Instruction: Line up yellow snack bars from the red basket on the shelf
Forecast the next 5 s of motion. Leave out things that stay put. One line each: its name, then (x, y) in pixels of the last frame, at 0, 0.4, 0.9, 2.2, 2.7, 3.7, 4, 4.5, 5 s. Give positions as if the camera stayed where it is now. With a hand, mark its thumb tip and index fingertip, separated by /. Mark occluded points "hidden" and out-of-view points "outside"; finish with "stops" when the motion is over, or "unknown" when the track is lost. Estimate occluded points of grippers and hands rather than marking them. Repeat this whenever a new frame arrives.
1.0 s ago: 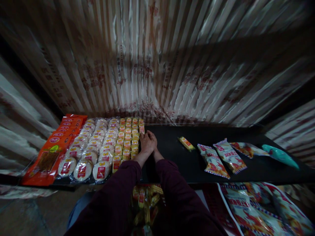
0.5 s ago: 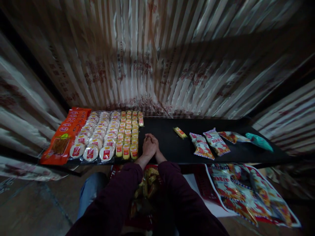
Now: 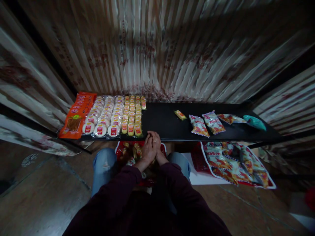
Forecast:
left hand: (154, 141)/(154, 135) (144, 160)/(145, 159) (127, 165)/(128, 159) (134, 171)/(137, 161) (133, 165)/(134, 159) (136, 167)/(136, 163) (134, 164)/(135, 160) (134, 162)/(135, 159) (132, 159)/(133, 158)
right hand: (150, 137)/(146, 134) (139, 158)/(137, 158) (136, 169)/(132, 167) (142, 158)/(142, 157) (140, 159)/(142, 157) (140, 158)/(139, 158) (138, 161)/(138, 157) unknown

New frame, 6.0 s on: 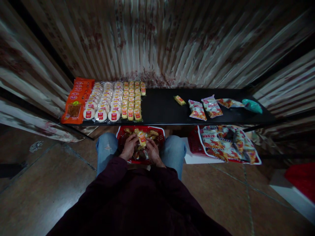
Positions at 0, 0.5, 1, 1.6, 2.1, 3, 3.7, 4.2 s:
yellow snack bar with red label: (142, 140) (144, 136) (142, 140) (143, 140) (143, 141) (148, 137) (150, 130) (152, 114)
right hand: (146, 142)/(146, 140) (147, 141)/(147, 137) (146, 142)/(145, 138) (146, 142)/(145, 138) (147, 141)/(145, 138) (148, 142)/(148, 137) (152, 134)/(152, 131) (153, 120)/(153, 118)

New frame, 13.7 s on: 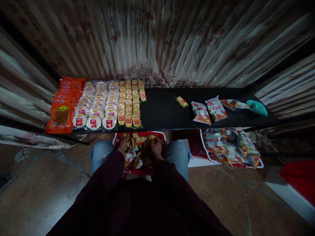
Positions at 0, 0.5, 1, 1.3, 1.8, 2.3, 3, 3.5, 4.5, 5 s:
yellow snack bar with red label: hidden hidden hidden hidden hidden hidden (134, 154) (138, 154) (139, 148) (140, 147)
left hand: (129, 135)/(126, 136) (132, 136)/(131, 139) (138, 154)/(139, 146) (134, 166)/(137, 157) (137, 166)/(139, 156) (132, 157)/(130, 152) (136, 160)/(134, 155) (137, 159)/(135, 154) (138, 152)/(136, 151) (139, 152)/(138, 150)

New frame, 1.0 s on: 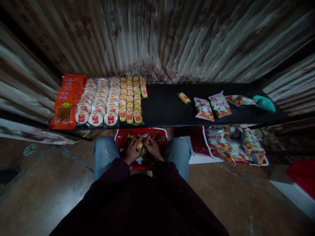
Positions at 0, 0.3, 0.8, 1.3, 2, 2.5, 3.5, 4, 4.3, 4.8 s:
yellow snack bar with red label: hidden hidden hidden hidden (136, 150) (139, 149) (141, 143) stops
left hand: (139, 149)/(140, 142) (135, 161)/(138, 152) (139, 161)/(141, 152) (134, 152)/(132, 148) (138, 155)/(136, 151) (139, 154)/(137, 149) (139, 147)/(137, 147) (141, 147)/(139, 146) (142, 147)/(141, 143) (143, 147)/(142, 142)

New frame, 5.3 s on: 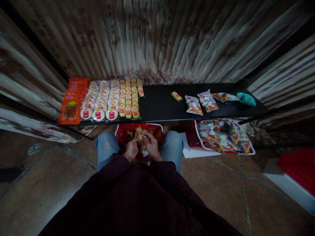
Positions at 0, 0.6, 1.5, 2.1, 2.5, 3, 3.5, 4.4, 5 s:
yellow snack bar with red label: (139, 135) (139, 134) (143, 133) (145, 123) (145, 114) (146, 111) (128, 113) (129, 111) (130, 109)
left hand: (139, 137)/(141, 136) (140, 139)/(141, 138) (141, 136)/(141, 135) (142, 129)/(143, 125) (143, 121)/(145, 116) (143, 119)/(146, 112) (126, 121)/(127, 114) (123, 118)/(122, 112) (124, 116)/(124, 111)
right hand: (144, 136)/(141, 134) (141, 138)/(141, 133) (144, 136)/(145, 132) (147, 127)/(147, 123) (147, 119)/(147, 115) (147, 115)/(147, 111) (131, 118)/(130, 112) (130, 114)/(130, 107) (130, 112)/(132, 104)

